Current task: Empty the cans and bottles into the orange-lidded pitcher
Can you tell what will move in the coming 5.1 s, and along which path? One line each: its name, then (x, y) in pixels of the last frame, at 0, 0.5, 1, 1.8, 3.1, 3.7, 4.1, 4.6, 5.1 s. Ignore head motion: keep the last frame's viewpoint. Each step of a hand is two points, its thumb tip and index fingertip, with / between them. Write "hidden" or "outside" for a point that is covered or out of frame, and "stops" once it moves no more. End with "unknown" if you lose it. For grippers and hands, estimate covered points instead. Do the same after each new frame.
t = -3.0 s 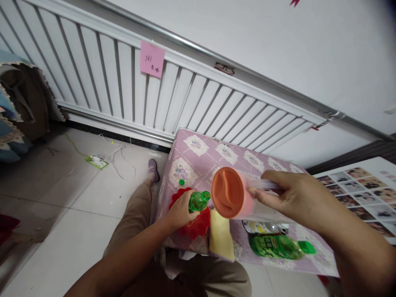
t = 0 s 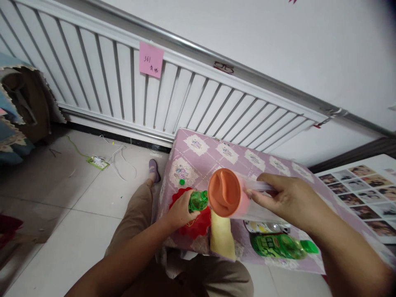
clear pitcher with orange lid: (246, 199) (247, 205) (241, 188) (234, 184) stops
green bottle cap: (182, 182) (182, 182) (182, 182) (182, 182) (182, 182) (182, 181) (179, 182) (197, 232) (198, 238)
left hand: (196, 213)/(195, 191) (197, 213)/(197, 192) (198, 213)/(197, 192) (198, 213)/(195, 192) (178, 182)/(180, 176) (182, 184)/(185, 181) (183, 187)/(181, 181) (205, 241)/(199, 230) (204, 244)/(199, 236)
right hand: (246, 189)/(263, 196) (260, 193)/(270, 202) (275, 192)/(265, 201) unknown

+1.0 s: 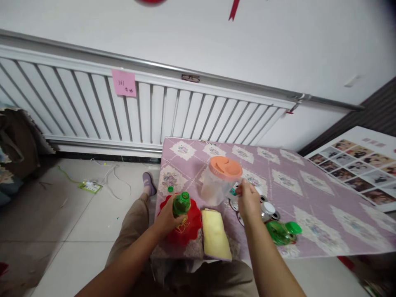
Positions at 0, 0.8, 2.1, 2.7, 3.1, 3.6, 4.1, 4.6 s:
green bottle cap: (170, 189) (170, 189) (170, 189) (170, 188) (163, 188) (180, 234) (182, 239) (196, 196)
left hand: (183, 215)/(180, 194) (183, 215)/(179, 195) (164, 189)/(166, 183) (170, 190)/(172, 187) (165, 191)/(164, 187) (184, 239)/(181, 231) (183, 243)/(182, 236) (180, 216)/(174, 193)

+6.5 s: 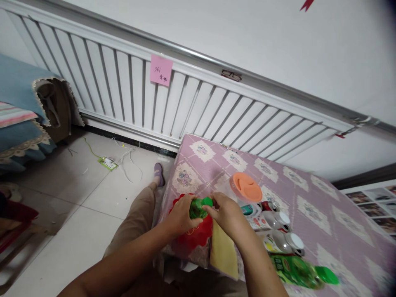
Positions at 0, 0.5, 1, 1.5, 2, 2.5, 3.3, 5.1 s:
folded yellow cloth: (223, 249) (223, 249) (223, 249) (223, 249) (223, 249) (223, 249) (223, 249) (214, 210)
right hand: (205, 206)/(209, 205) (202, 202)/(210, 204) (206, 206)/(205, 198) (207, 207)/(207, 194) (206, 208)/(210, 194) (218, 207)/(211, 197) (230, 221)/(226, 212) (214, 213)/(224, 194)

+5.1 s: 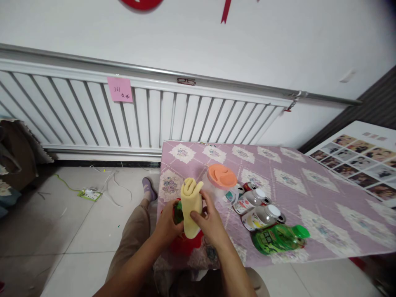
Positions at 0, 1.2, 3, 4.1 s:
right hand: (192, 209)/(199, 189) (188, 212)/(196, 195) (186, 215)/(202, 197) (187, 217)/(202, 200)

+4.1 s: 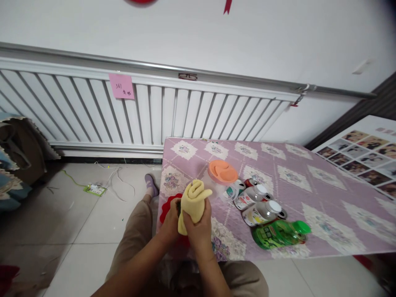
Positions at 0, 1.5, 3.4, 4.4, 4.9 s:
folded yellow cloth: (192, 205) (198, 213) (195, 216) (194, 215) (194, 212)
right hand: (186, 210)/(202, 195) (194, 216)/(206, 203) (193, 214)/(198, 202) (193, 213)/(197, 204) (192, 212)/(199, 200)

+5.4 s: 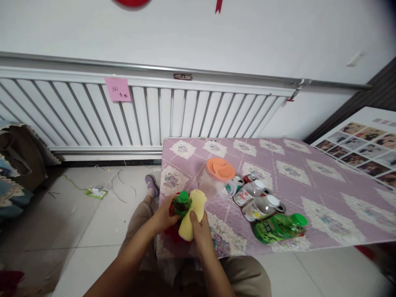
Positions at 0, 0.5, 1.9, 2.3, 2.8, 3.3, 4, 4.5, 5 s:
folded yellow cloth: (192, 214) (191, 214) (191, 214) (196, 213) (191, 212) (193, 205) (197, 207) (193, 210) (197, 207)
right hand: (192, 210)/(194, 203) (190, 212)/(194, 203) (189, 213)/(194, 203) (193, 210)/(198, 202) (189, 211)/(194, 202) (188, 206)/(199, 194) (193, 207)/(200, 198) (190, 208)/(196, 199) (192, 207)/(201, 197)

